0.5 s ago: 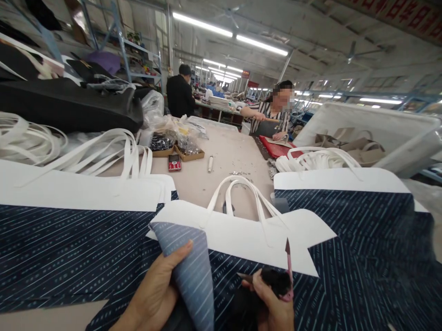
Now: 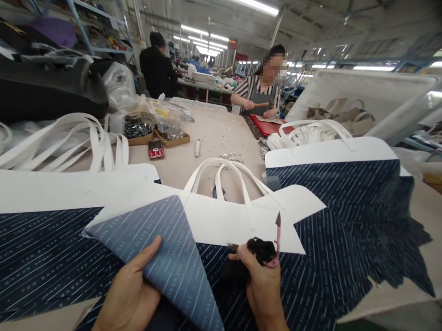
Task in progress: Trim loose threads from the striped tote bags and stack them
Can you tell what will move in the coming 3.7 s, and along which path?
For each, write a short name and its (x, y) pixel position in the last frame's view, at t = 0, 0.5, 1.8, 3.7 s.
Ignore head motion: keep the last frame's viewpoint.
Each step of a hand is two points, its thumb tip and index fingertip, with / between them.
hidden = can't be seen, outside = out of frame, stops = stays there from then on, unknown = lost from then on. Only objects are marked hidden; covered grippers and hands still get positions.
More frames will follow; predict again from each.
pink thread snips with black cloth wad: (265, 250) (254, 253) (249, 261) (279, 255)
navy striped tote panel with white handle: (204, 253) (202, 258) (194, 267) (71, 229)
left hand: (167, 239)/(165, 227) (182, 242)/(182, 235) (180, 251)/(180, 242) (97, 241)/(97, 232)
right hand: (241, 245)/(243, 249) (229, 248)/(231, 255) (220, 256)/(224, 259) (255, 245)/(281, 225)

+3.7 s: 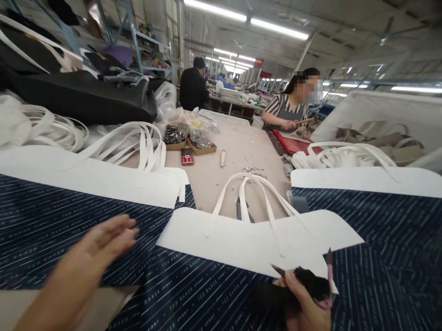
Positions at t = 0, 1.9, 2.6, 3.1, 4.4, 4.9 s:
pink thread snips with black cloth wad: (314, 285) (306, 285) (288, 293) (287, 293) (279, 292) (297, 291)
navy striped tote panel with white handle: (231, 271) hidden (218, 276) (215, 281) (210, 281) (161, 242)
right hand: (286, 268)/(313, 252) (278, 273)/(282, 276) (258, 282)/(262, 282) (257, 282)/(261, 285) (254, 283)/(263, 287) unknown

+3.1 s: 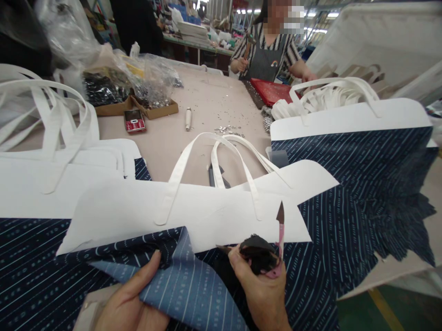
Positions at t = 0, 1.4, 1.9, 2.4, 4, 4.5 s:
pink thread snips with black cloth wad: (264, 254) (256, 255) (274, 250) (294, 245) (259, 250) (258, 246)
navy striped tote panel with white handle: (197, 250) (195, 248) (127, 229) (35, 203) stops
navy striped tote panel with white handle: (318, 202) (318, 202) (318, 202) (318, 202) hidden (184, 244)

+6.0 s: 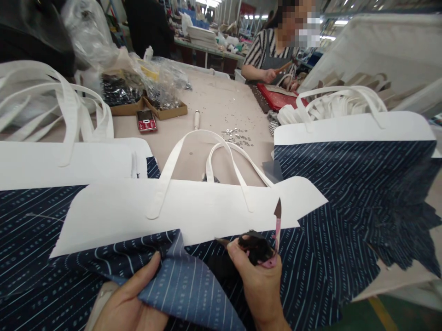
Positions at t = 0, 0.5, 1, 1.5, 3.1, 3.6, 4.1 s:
pink thread snips with black cloth wad: (261, 249) (252, 247) (272, 244) (295, 240) (310, 252) (266, 253) (258, 261)
navy striped tote panel with white handle: (190, 246) (189, 245) (118, 226) (3, 196) stops
navy striped tote panel with white handle: (311, 213) (311, 213) (311, 213) (311, 213) (238, 259) (212, 252) (189, 245)
left hand: (160, 252)/(151, 237) (169, 254)/(168, 236) unknown
right hand: (232, 243)/(236, 245) (223, 241)/(225, 243) unknown

